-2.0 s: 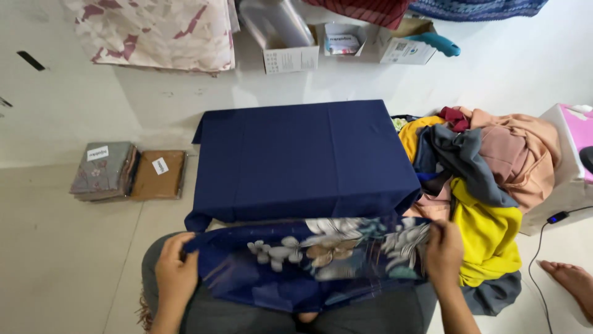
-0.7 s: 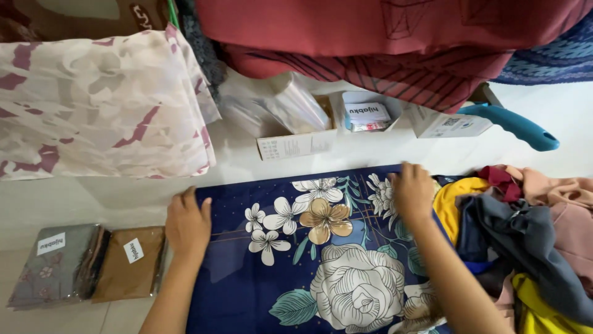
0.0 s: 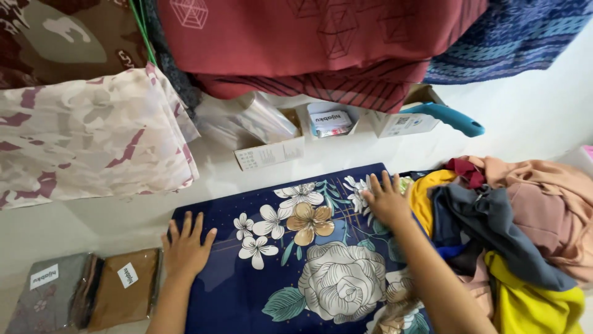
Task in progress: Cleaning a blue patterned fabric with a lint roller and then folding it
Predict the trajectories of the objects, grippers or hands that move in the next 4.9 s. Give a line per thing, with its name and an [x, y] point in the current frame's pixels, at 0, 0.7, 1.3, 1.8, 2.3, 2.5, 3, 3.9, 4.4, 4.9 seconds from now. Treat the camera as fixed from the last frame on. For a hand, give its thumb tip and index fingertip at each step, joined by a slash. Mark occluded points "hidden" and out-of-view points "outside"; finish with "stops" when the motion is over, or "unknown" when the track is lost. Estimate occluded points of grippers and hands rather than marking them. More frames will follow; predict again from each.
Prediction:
navy blue floral patterned fabric: [301, 269] [317, 305] [317, 322] [304, 312] stops
teal lint roller: [434, 111] [434, 111] [434, 111] [432, 117] [364, 247] [276, 330] [188, 286] [207, 221] [307, 333] [254, 212]
left hand: [213, 231]/[198, 214] [200, 299]/[186, 274] [216, 315]/[205, 286] [166, 330]/[166, 310] [157, 319]/[161, 308] [157, 316]/[164, 305] [146, 327]/[153, 315] [220, 301]/[204, 280] [220, 301]/[204, 280] [217, 306]/[202, 283]
right hand: [360, 193]/[370, 175] [392, 255]/[400, 234] [425, 267]/[426, 256] [437, 130]/[448, 118] [393, 273]/[403, 271] outside/[292, 324] [202, 303]/[198, 287] [214, 236]/[214, 220] outside/[321, 333] [258, 231]/[260, 218]

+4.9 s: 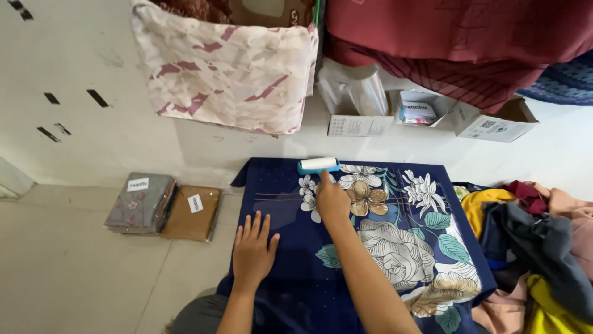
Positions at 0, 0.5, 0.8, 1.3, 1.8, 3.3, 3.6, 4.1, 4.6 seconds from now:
teal lint roller: [321, 171] [367, 284] [377, 239] [360, 196] [415, 261] [424, 179] [440, 223] [486, 255] [516, 113]
left hand: [278, 236]/[268, 215] [277, 237]/[268, 215] [277, 238]/[267, 216] [273, 239]/[265, 217] [273, 240]/[264, 218] [267, 239]/[258, 217] stops
right hand: [320, 188]/[324, 178] [378, 313]/[379, 290] [380, 263]/[384, 246] [357, 215]/[363, 204] [420, 294]/[424, 272] [424, 195]/[429, 184] [443, 247]/[450, 231] [500, 286]/[506, 263] [517, 124]/[525, 108]

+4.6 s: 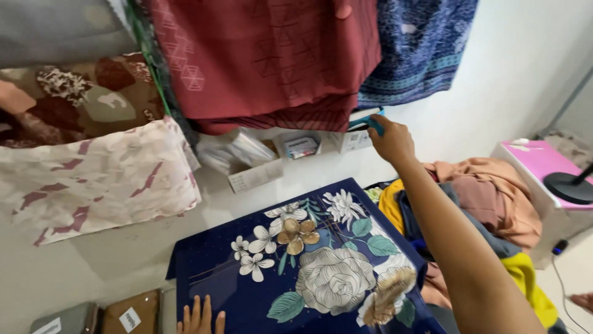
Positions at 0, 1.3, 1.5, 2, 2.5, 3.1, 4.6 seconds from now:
navy blue floral patterned fabric: [301, 278] [317, 320] [320, 327] [320, 321] [315, 326] [324, 333] [296, 274]
left hand: [223, 312]/[208, 294] outside outside outside outside outside [247, 235]/[239, 221]
right hand: [372, 129]/[372, 116] [414, 297]/[414, 286] [410, 303]/[413, 299] [420, 299]/[414, 294] [430, 317]/[430, 312] [450, 262]/[445, 246] [297, 217]/[293, 210]

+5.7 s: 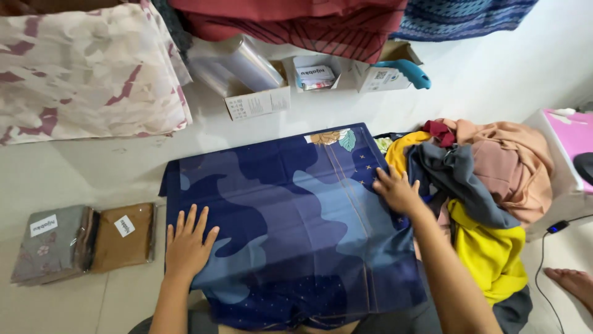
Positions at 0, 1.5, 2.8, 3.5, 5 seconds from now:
navy blue floral patterned fabric: [292, 227] [283, 218] stops
teal lint roller: [402, 69] [193, 211] [255, 212] [265, 155] [338, 227]
left hand: [216, 228]/[205, 207] [159, 244]/[160, 234] [222, 227]/[211, 210] [222, 230]/[211, 211] [220, 234]/[208, 214]
right hand: [376, 179]/[381, 173] [208, 224]/[201, 209] [265, 236]/[263, 215] [269, 171]/[271, 158] [346, 253]/[350, 231]

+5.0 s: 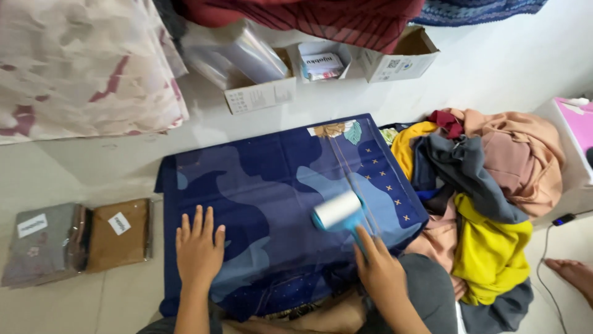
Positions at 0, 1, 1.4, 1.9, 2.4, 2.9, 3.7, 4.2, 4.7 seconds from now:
navy blue floral patterned fabric: [287, 213] [287, 213] [287, 213] [287, 213] [287, 213] [287, 213] [297, 226] [298, 229] [302, 239]
teal lint roller: [345, 220] [352, 174] [403, 225] [353, 131] [381, 106] [415, 58] stops
left hand: [222, 229]/[209, 208] [222, 229]/[209, 208] [222, 229]/[209, 208] [219, 231]/[206, 209] [219, 225]/[206, 206] [217, 218]/[202, 202] [197, 294]/[192, 301] [210, 303]/[197, 299] [180, 299]/[181, 302]
right hand: [354, 247]/[357, 225] [358, 199]/[363, 181] [412, 255]/[418, 231] [359, 146]/[364, 131] [394, 134]/[403, 113] [422, 69]/[431, 46] [412, 220]/[416, 216] [397, 234]/[402, 230] [431, 232]/[439, 209]

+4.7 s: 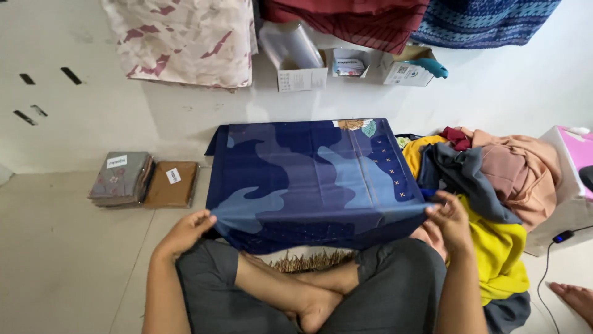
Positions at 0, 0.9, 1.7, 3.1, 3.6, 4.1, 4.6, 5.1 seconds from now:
navy blue floral patterned fabric: [315, 186] [312, 172] [318, 162] stops
teal lint roller: [426, 64] [426, 64] [426, 64] [426, 61] [380, 129] [246, 178] [302, 202] [257, 136]
left hand: [215, 216]/[214, 222] [230, 126]/[226, 127] [302, 148]/[297, 136] [213, 172]/[210, 161] [204, 168]/[207, 164] [204, 171]/[205, 166] [243, 172]/[238, 160] [251, 180]/[241, 164]
right hand: [425, 209]/[435, 192] [394, 128]/[402, 119] [314, 152]/[314, 138] [422, 62]/[436, 48] [392, 158]/[394, 154] [258, 184]/[254, 172] [311, 210]/[310, 192] [261, 146]/[264, 134]

